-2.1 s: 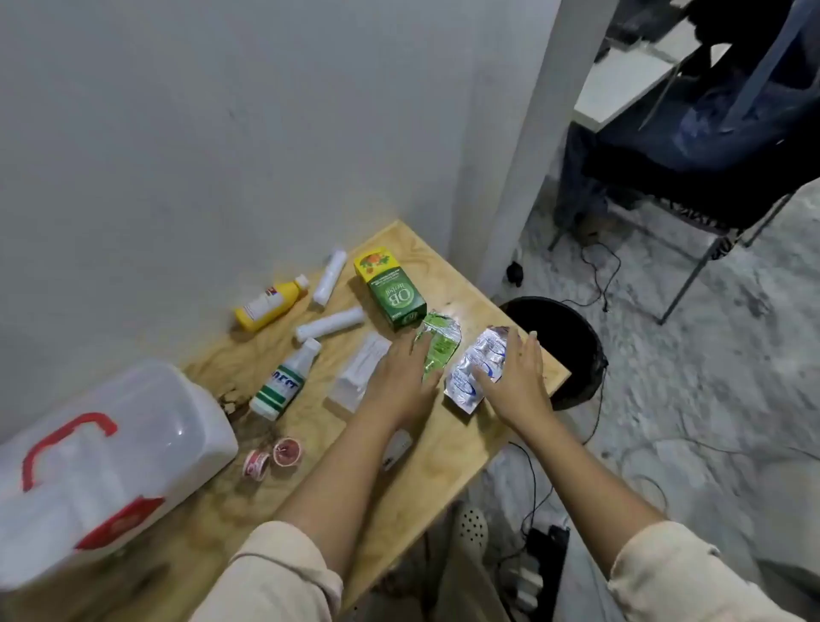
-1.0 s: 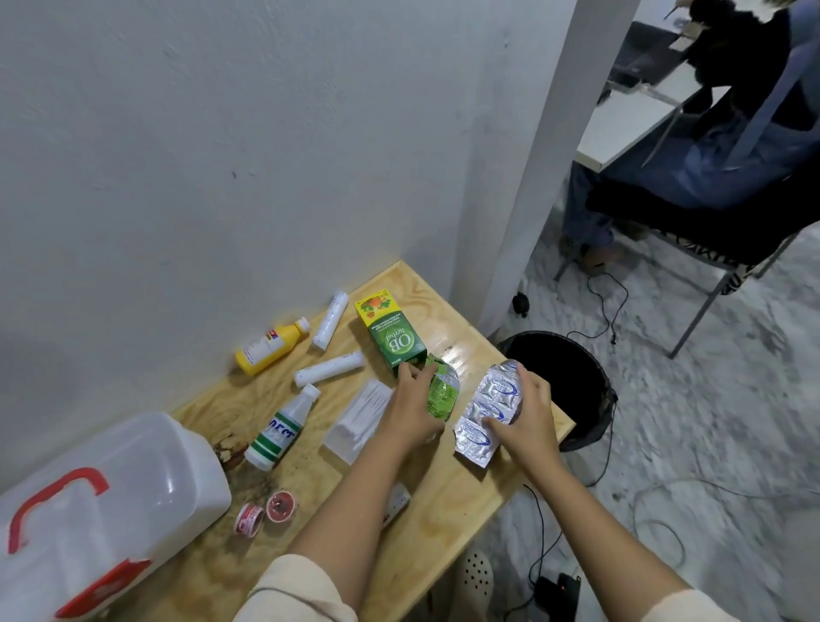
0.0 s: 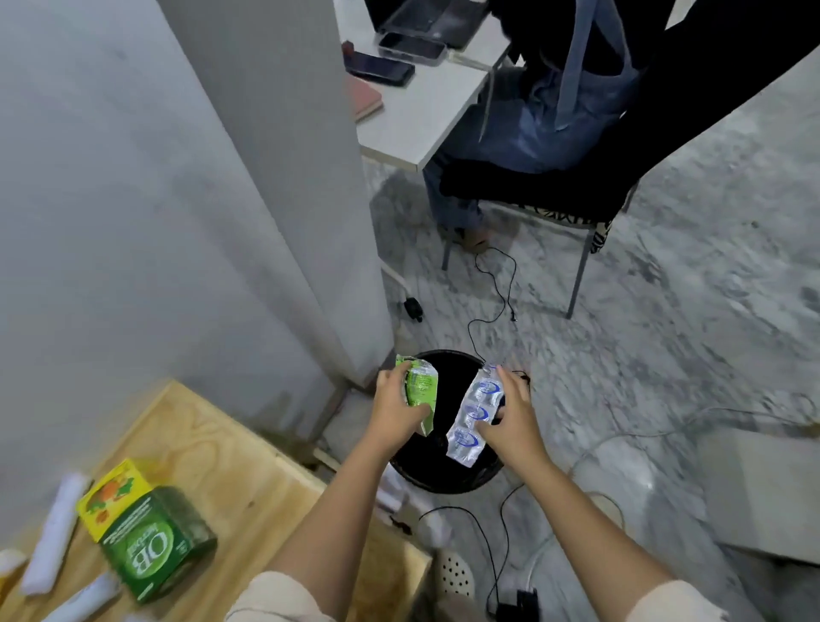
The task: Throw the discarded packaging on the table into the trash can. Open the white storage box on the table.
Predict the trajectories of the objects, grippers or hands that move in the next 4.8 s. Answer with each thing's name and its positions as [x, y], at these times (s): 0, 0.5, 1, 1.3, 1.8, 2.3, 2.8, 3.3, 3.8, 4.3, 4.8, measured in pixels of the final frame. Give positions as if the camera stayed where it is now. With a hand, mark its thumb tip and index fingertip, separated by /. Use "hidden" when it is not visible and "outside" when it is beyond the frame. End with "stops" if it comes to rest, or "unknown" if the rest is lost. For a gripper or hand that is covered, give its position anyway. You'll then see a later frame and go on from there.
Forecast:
silver and blue foil pack: [475, 413] [458, 411] [429, 421] [429, 421] hidden hidden hidden hidden hidden hidden hidden
left hand: [423, 409]/[411, 365] [449, 398]/[423, 372] [434, 380]/[411, 356] [375, 387]/[349, 350] outside outside outside outside outside outside outside
right hand: [480, 424]/[493, 366] [473, 411]/[484, 367] [478, 397]/[486, 358] [441, 397]/[450, 345] outside outside outside outside unknown

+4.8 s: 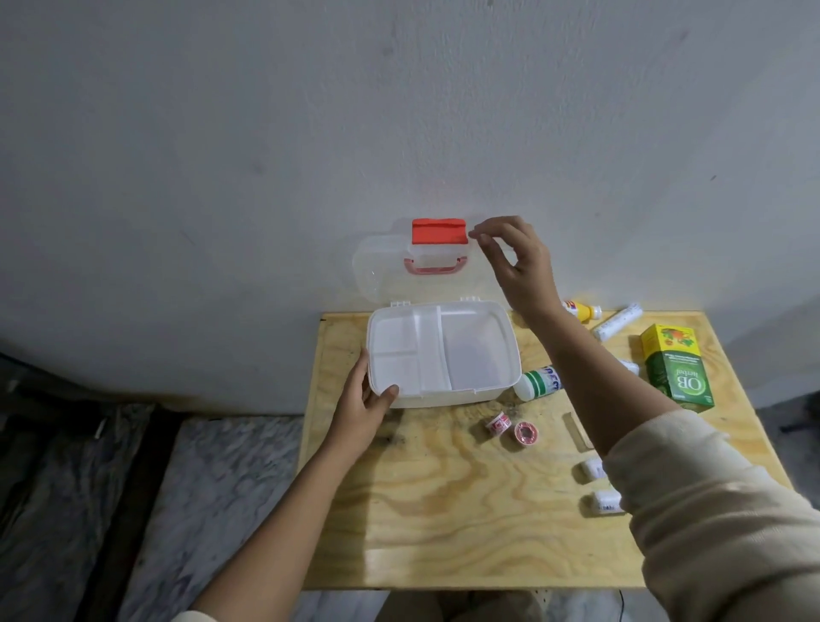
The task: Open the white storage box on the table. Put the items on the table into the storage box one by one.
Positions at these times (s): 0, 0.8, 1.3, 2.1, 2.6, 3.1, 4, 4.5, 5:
white storage box with red handle: [442, 351] [458, 379] stops
green and yellow medicine carton: [676, 367] [676, 367] [676, 367] [684, 359] [524, 365] [498, 363] [479, 395] stops
clear packet of white supplies: [577, 430] [577, 430] [577, 430] [577, 430] [577, 430] [577, 430] [577, 430] [605, 415] [620, 416]
left hand: [396, 387]/[367, 346] [436, 412]/[382, 356] [453, 430]/[409, 356] [443, 428]/[379, 355] [450, 429]/[391, 353] [445, 424]/[397, 353] [447, 428]/[391, 353] [444, 424]/[385, 355] [444, 428]/[382, 356]
right hand: [481, 236]/[472, 237] [523, 233]/[527, 226] [540, 239]/[541, 232] [659, 381]/[700, 387] [547, 398]/[557, 343] [516, 378]/[511, 328] [563, 350]/[565, 333] [619, 440]/[619, 395] [631, 432]/[637, 406]

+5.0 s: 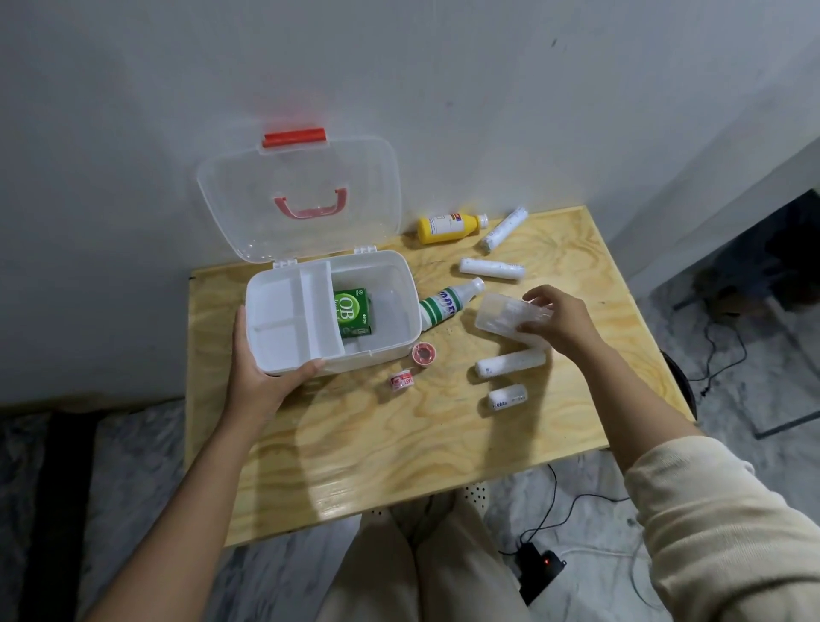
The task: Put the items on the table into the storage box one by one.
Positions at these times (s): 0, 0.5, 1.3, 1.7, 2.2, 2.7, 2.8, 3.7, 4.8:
clear packet of white supplies: [512, 319] [436, 293] [344, 295] [350, 299] [350, 300] [351, 301] [350, 298] stops
right hand: [518, 331]/[523, 305] [452, 303]/[450, 278] [393, 298]/[373, 290] [384, 308]/[371, 285] [374, 311]/[366, 293] [368, 312]/[357, 276] [368, 312]/[362, 274] [350, 316]/[360, 285] [454, 261]/[455, 251]

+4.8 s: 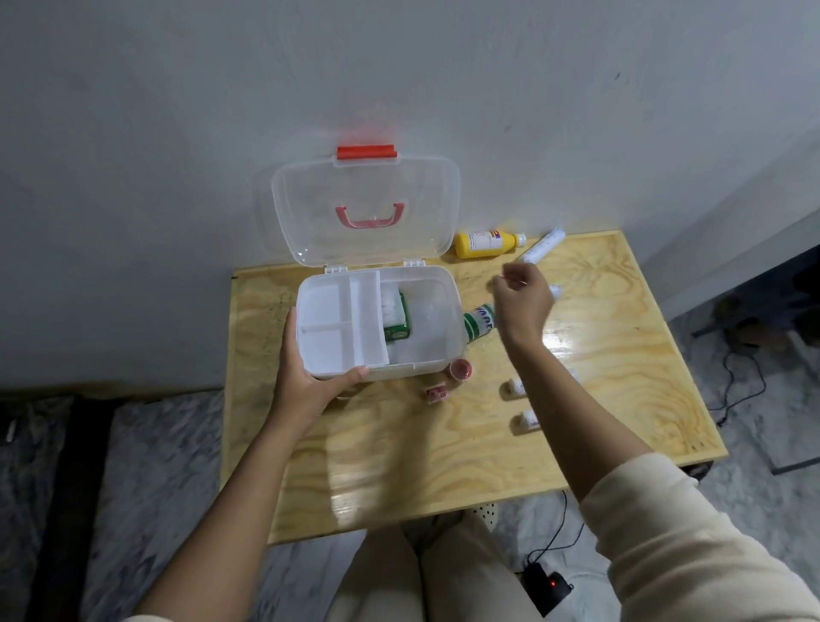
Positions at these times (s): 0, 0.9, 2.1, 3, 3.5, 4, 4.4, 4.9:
white bottle with green label: [480, 322] [505, 304] [397, 335] stops
yellow bottle with white cap: [487, 242] [487, 242] [487, 242] [480, 261] [497, 257] [441, 328] [437, 334] [423, 339]
left hand: [370, 370]/[301, 302] [371, 372]/[303, 303] [376, 369]/[319, 300] [367, 369]/[300, 303] [372, 369]/[316, 298] stops
right hand: [498, 279]/[499, 268] [515, 278]/[524, 274] [410, 323]/[412, 290] [497, 277]/[495, 253] [493, 270]/[508, 249] [446, 347]/[445, 307] [437, 348]/[433, 321] [423, 339]/[420, 320]

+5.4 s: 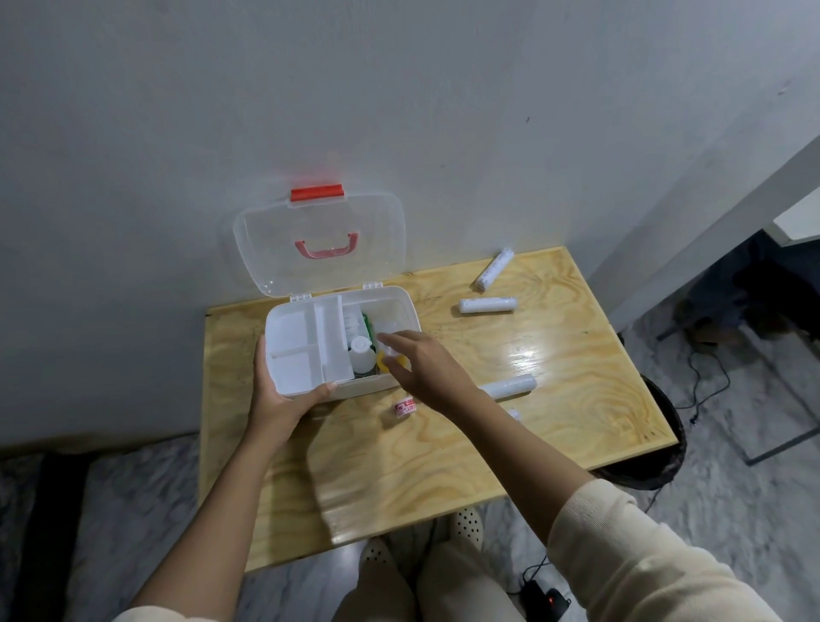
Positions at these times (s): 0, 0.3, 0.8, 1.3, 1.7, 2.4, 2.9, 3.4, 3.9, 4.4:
long white gauze roll: [495, 268] [495, 268] [493, 268] [491, 277] [453, 299] [441, 312] [412, 267] [396, 307] [377, 318] [377, 318]
long white gauze roll: [488, 305] [488, 305] [479, 297] [463, 291] [449, 312] [437, 320] [405, 281] [393, 317] [381, 332] [381, 332]
right hand: [385, 355]/[378, 328] [424, 335]/[414, 321] [475, 305]/[495, 259] [461, 302]/[475, 278] [454, 322]/[457, 292] [442, 327]/[445, 311] [397, 280]/[410, 243] [387, 333]/[386, 296] [395, 329]/[391, 295] [496, 437]/[498, 381]

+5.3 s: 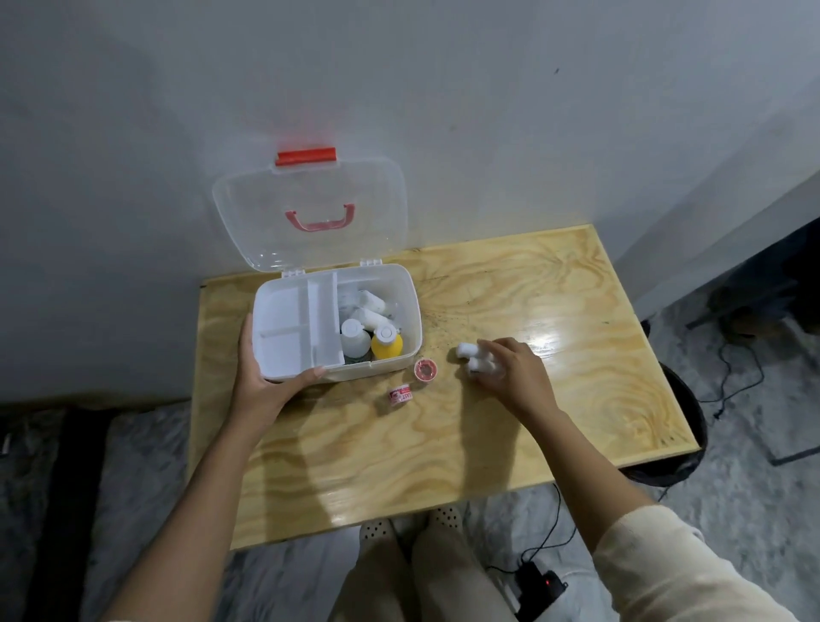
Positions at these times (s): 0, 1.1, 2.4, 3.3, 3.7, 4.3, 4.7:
long white gauze roll: [474, 350] [311, 286] [324, 301] stops
short white gauze roll: [483, 365] [294, 297] [302, 331] [290, 349] stops
left hand: [328, 373]/[266, 309] [310, 370]/[269, 306] [314, 369]/[274, 309] [309, 366]/[270, 305] stops
right hand: [470, 371]/[478, 343] [273, 300]/[304, 284] [284, 330]/[308, 318] [285, 340]/[292, 320] [325, 342]/[317, 329] [394, 390]/[437, 361] [387, 390]/[426, 352]

